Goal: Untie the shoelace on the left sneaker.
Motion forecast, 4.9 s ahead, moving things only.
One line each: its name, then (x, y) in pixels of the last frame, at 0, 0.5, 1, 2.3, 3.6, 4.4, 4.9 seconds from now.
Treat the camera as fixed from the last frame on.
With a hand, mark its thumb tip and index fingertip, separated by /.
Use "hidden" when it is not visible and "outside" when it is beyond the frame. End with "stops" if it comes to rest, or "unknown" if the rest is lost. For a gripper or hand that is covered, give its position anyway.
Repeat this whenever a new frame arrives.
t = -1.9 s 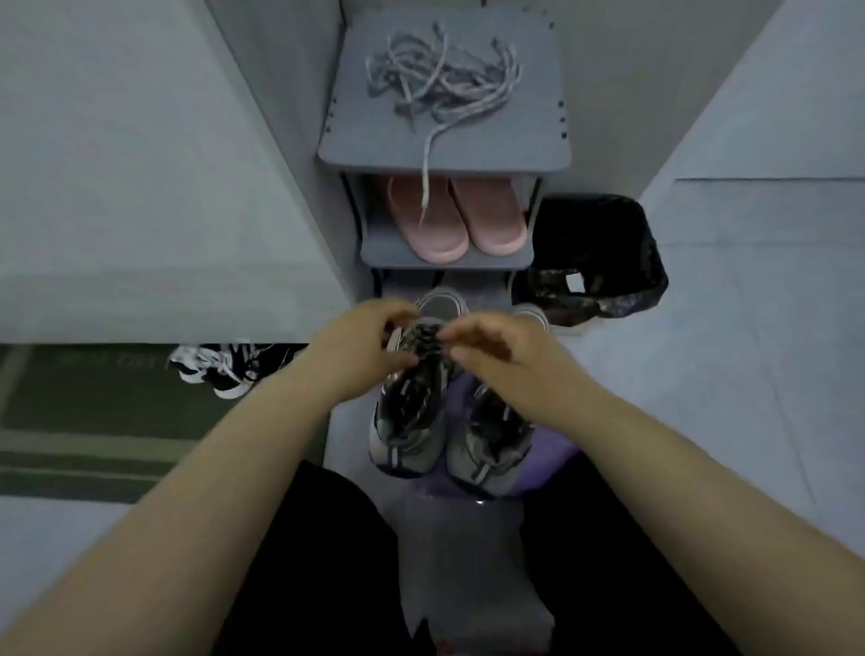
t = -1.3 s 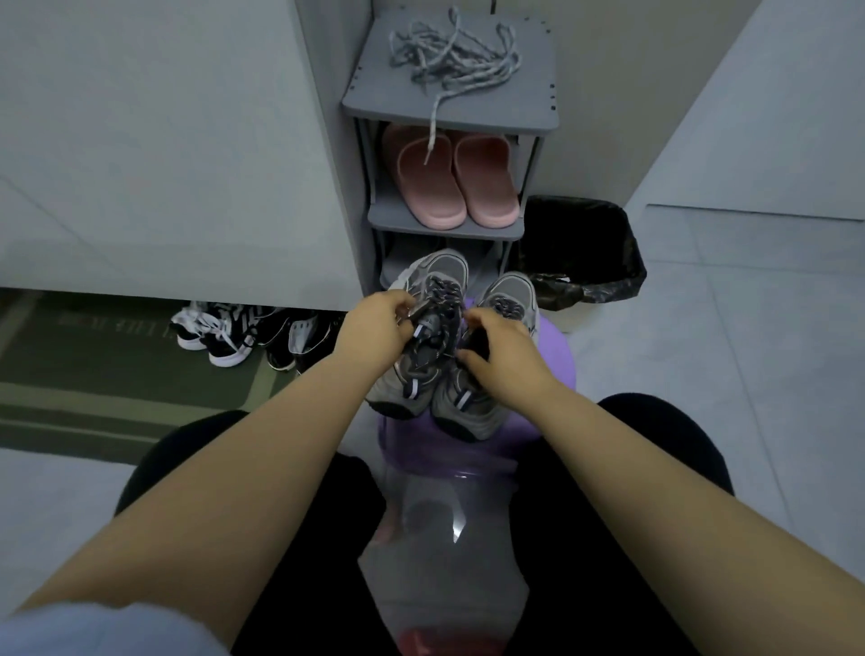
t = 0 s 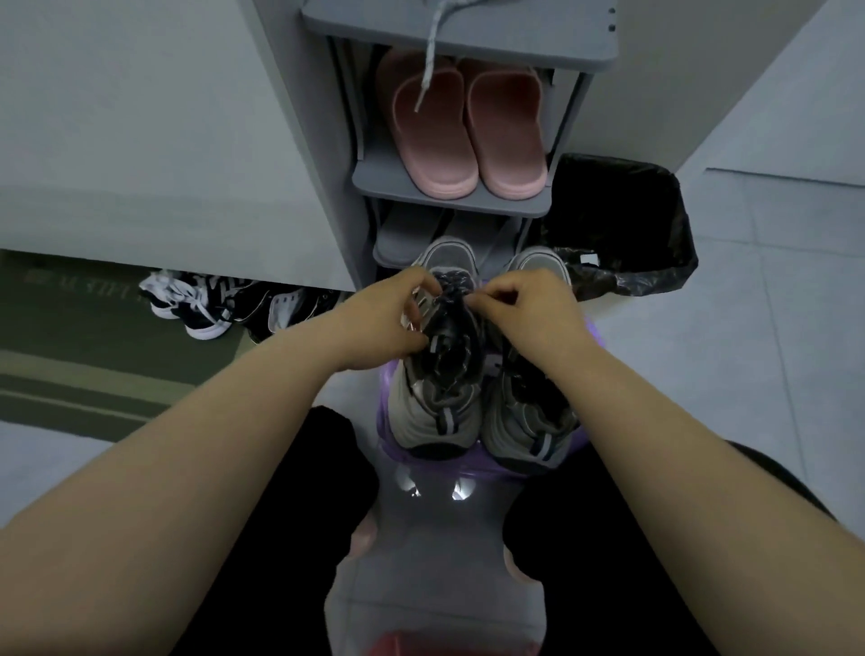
left hand: (430, 340)/(442, 296) (453, 336)/(436, 308) (434, 315)/(431, 319) (439, 312)/(427, 316) (430, 320)/(429, 321) (427, 285)/(442, 254) (431, 299)/(431, 305)
right hand: (465, 293)/(470, 308) (475, 305)/(476, 309) (477, 295)/(487, 303) (473, 309)/(483, 314) (448, 338)/(464, 297) (484, 264)/(483, 302) (469, 292)/(466, 304)

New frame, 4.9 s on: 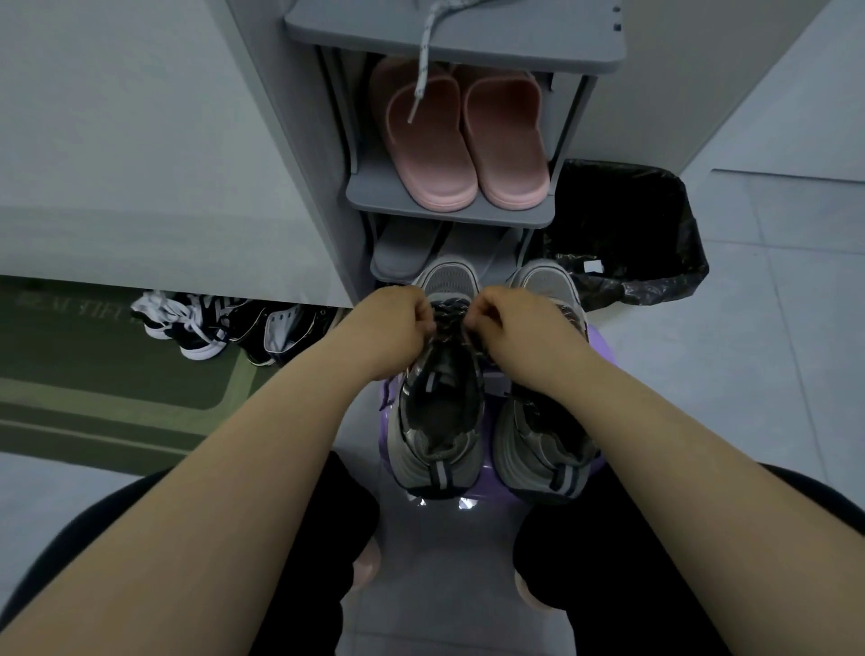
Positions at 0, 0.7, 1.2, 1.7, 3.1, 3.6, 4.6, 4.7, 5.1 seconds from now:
dark speckled shoelace: (449, 317) (453, 320) (451, 322) (450, 319) (456, 313) (453, 314) (451, 311) (449, 310) (480, 305)
left hand: (429, 319)/(429, 326) (416, 332)/(406, 334) (398, 332)/(401, 333) (407, 329)/(401, 333) (438, 333)/(431, 328) (438, 334)/(432, 327) (416, 313)/(421, 321) (402, 305)/(409, 307) (484, 345)/(484, 327)
right hand: (470, 311)/(467, 323) (494, 307)/(504, 314) (527, 308)/(535, 316) (508, 303)/(536, 320) (485, 329)/(481, 332) (473, 336)/(469, 336) (475, 329)/(474, 333) (478, 328)/(478, 333) (483, 325)/(491, 324)

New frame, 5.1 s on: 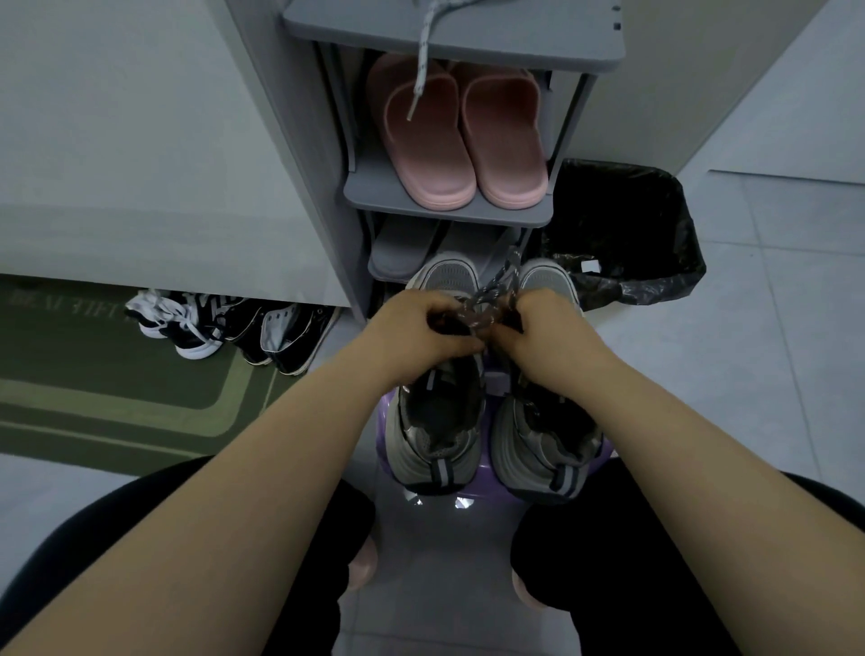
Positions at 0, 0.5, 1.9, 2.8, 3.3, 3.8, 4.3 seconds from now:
dark speckled shoelace: (478, 304) (463, 291) (448, 306) (449, 305) stops
left hand: (482, 344)/(483, 327) (414, 229)/(408, 276) (410, 295)/(417, 299) (411, 303)/(403, 308) (377, 300)/(389, 306) (367, 277)/(363, 286) (403, 289)/(403, 292)
right hand: (482, 324)/(489, 324) (494, 301)/(535, 216) (477, 291)/(476, 291) (501, 302)/(507, 297) (528, 299)/(529, 305) (522, 288)/(529, 299) (495, 315)/(516, 318)

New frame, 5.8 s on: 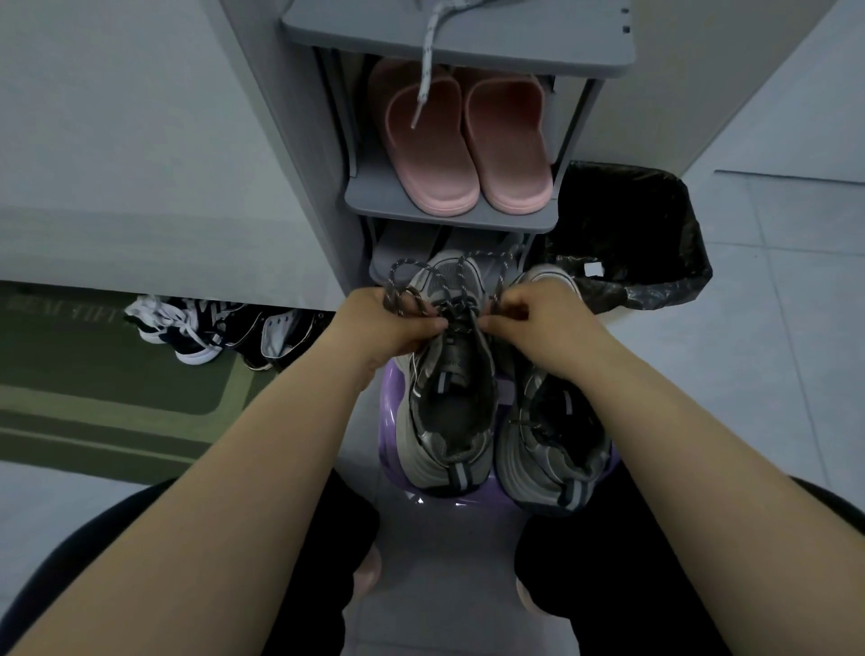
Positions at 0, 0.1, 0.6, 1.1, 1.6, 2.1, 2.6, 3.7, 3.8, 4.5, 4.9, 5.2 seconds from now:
dark speckled shoelace: (456, 300) (456, 300) (461, 292) (470, 296) (465, 296) (475, 280) (470, 285) (458, 303) stops
left hand: (440, 327)/(436, 316) (439, 326)/(431, 321) (452, 291)/(448, 294) (484, 325)/(484, 311) (479, 331)/(479, 308) (495, 319)/(492, 299) (444, 288)/(456, 268) (435, 296)/(437, 297) (422, 288)/(430, 287) (426, 309)/(430, 310) (412, 296)/(409, 301) (436, 295)/(429, 295)
right hand: (475, 319)/(498, 331) (475, 317)/(499, 334) (491, 291)/(500, 290) (491, 301)/(509, 319) (481, 303)/(503, 314) (488, 312)/(497, 319) (515, 336)/(549, 342) (477, 291)/(479, 293) (481, 282)/(481, 285) (482, 304)/(487, 304) (508, 304)/(515, 300) (481, 304)/(486, 305)

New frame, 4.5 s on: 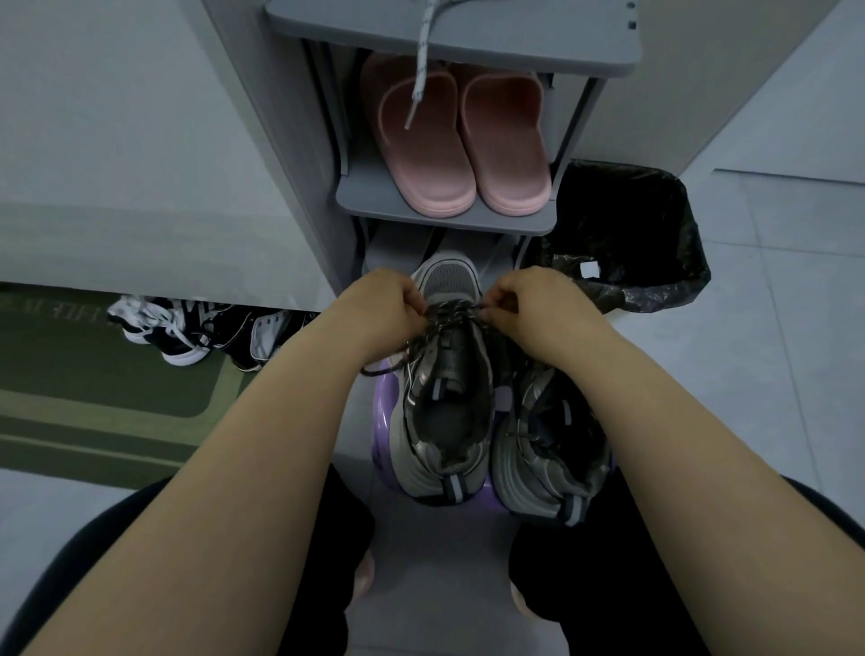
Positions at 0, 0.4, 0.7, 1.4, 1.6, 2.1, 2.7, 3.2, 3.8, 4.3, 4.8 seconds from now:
dark speckled shoelace: (451, 312) (453, 310) (451, 307) (449, 304) (449, 303) (451, 298) (452, 293) (452, 290) (467, 290) stops
left hand: (420, 314)/(425, 315) (406, 300)/(403, 306) (431, 300)/(424, 300) (403, 303)/(397, 315) (374, 273)/(375, 286) (330, 238)/(332, 241) (386, 282)/(384, 284) (402, 285)/(409, 305) (428, 301)/(424, 295) (361, 268)/(373, 265) (395, 277)/(405, 283)
right hand: (478, 309)/(483, 308) (506, 309)/(513, 306) (477, 309)/(483, 310) (498, 307)/(518, 321) (537, 293)/(558, 300) (566, 263)/(572, 280) (512, 308)/(515, 311) (510, 271)/(504, 291) (479, 298)/(492, 314) (482, 296)/(500, 309) (495, 299)/(503, 308)

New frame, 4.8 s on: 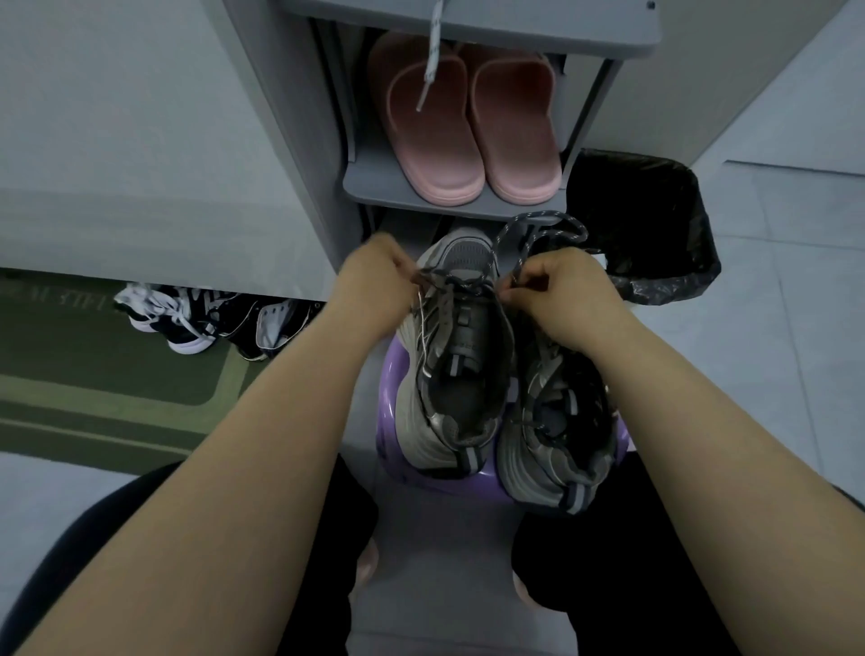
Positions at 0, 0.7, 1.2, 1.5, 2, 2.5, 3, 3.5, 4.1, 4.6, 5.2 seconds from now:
dark speckled shoelace: (472, 277) (472, 278) (468, 278) (497, 258) (493, 257) (476, 269) (456, 285) (470, 240) (463, 264) (460, 263) (470, 232)
left hand: (402, 266)/(412, 272) (428, 281)/(426, 285) (408, 283)/(416, 281) (496, 308)/(497, 279) (496, 309)/(495, 285) (440, 262)/(452, 259) (446, 282)/(452, 267) (454, 272)/(461, 256) (476, 237)/(485, 228) (453, 277)/(451, 266) (475, 192)/(472, 177)
right hand: (502, 289)/(510, 298) (485, 289)/(497, 298) (478, 290)/(485, 295) (485, 293)/(514, 308) (490, 273)/(503, 275) (531, 281)/(536, 243) (464, 274)/(460, 266) (527, 153)/(514, 160) (440, 266)/(439, 255) (456, 225)/(453, 240) (441, 243)/(427, 256)

